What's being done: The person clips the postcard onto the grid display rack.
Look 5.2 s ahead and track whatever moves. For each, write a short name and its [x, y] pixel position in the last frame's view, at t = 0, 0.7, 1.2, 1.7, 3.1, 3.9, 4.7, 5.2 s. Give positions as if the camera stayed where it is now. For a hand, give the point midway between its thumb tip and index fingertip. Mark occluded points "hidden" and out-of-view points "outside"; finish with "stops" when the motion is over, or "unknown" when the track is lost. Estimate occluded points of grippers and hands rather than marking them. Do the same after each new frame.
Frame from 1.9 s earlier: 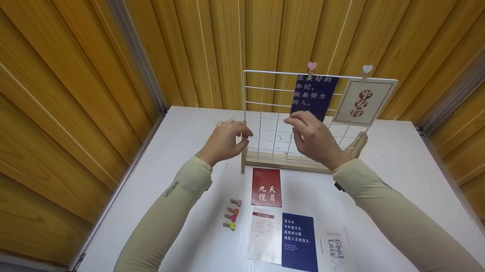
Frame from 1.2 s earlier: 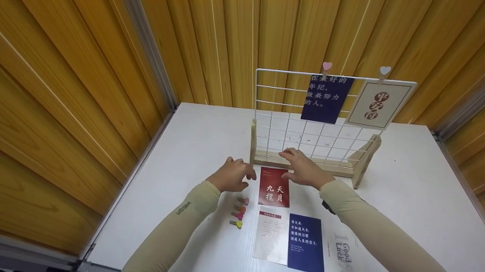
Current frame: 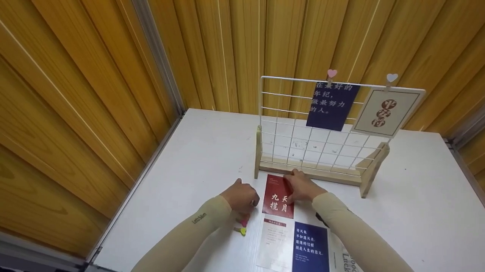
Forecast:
red postcard with white calligraphy: [279, 196] [279, 195] [279, 191] [282, 185] [281, 171] [282, 142] [281, 115] [279, 110]
left hand: [258, 211] [258, 210] [257, 209] [259, 202] [261, 188] [260, 181] [257, 183] [255, 184]
right hand: [288, 192] [290, 187] [294, 179] [296, 173] [294, 162] [297, 134] [297, 109] [298, 97]

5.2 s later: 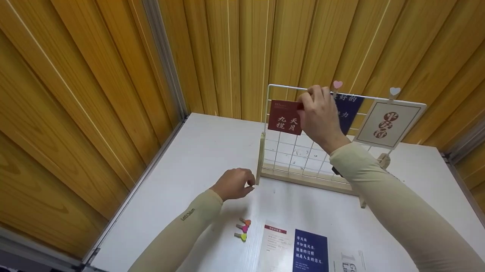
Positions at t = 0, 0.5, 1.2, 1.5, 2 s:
left hand: [257, 189] [258, 190] [264, 165] [272, 137] [282, 107]
right hand: [304, 106] [303, 99] [302, 95] stops

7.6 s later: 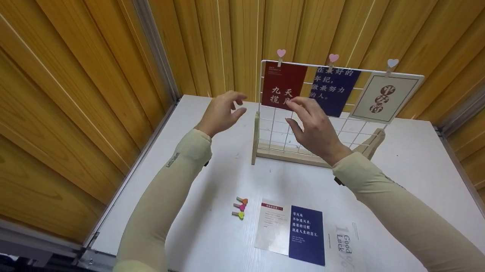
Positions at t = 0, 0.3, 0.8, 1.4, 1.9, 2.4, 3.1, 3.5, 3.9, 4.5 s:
white postcard with red stripe: [273, 227] [273, 227] [273, 227] [273, 227] [272, 226] [273, 225] [272, 217] [270, 210] [269, 193] [271, 170]

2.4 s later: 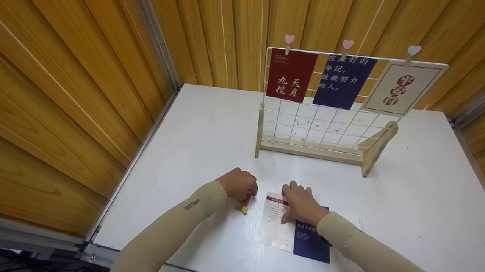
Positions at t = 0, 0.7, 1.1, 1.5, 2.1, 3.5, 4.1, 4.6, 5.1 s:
white postcard with red stripe: [277, 221] [277, 213] [275, 206] [274, 189] [276, 165] [279, 131] [278, 129] stops
orange heart clip: [249, 196] hidden hidden hidden hidden hidden hidden [248, 183] hidden
left hand: [254, 199] [252, 198] [251, 195] [252, 190] [250, 188] [252, 189] [252, 191] [255, 185] [264, 143]
right hand: [285, 211] [287, 200] [287, 191] [286, 178] [290, 156] [294, 126] [297, 121] stops

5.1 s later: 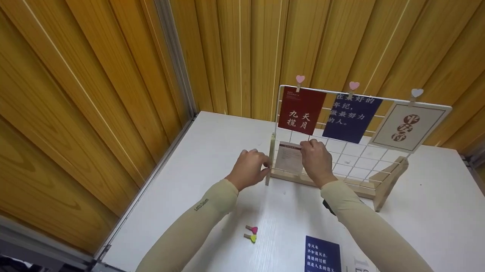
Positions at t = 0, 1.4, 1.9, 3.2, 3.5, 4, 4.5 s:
left hand: [275, 172] [294, 145] stops

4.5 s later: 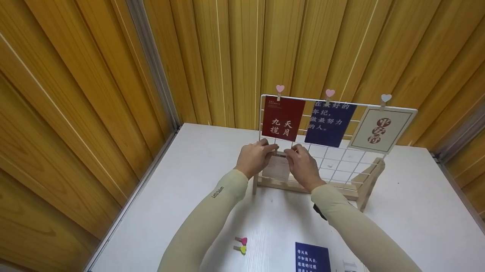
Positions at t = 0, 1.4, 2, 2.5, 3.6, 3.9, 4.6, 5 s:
navy postcard with small white text: [312, 259] [312, 259] [312, 259] outside [317, 269] [315, 265] [315, 254] [318, 247]
magenta heart clip: [242, 240] [242, 240] [242, 240] [242, 240] hidden hidden [257, 225] [258, 226]
left hand: [280, 153] [255, 220] [251, 240] [251, 243] [250, 242] [256, 235] [261, 228] [262, 227]
right hand: [290, 157] [313, 194] [318, 236] [317, 261] [317, 259] [316, 252] [321, 240] [324, 233]

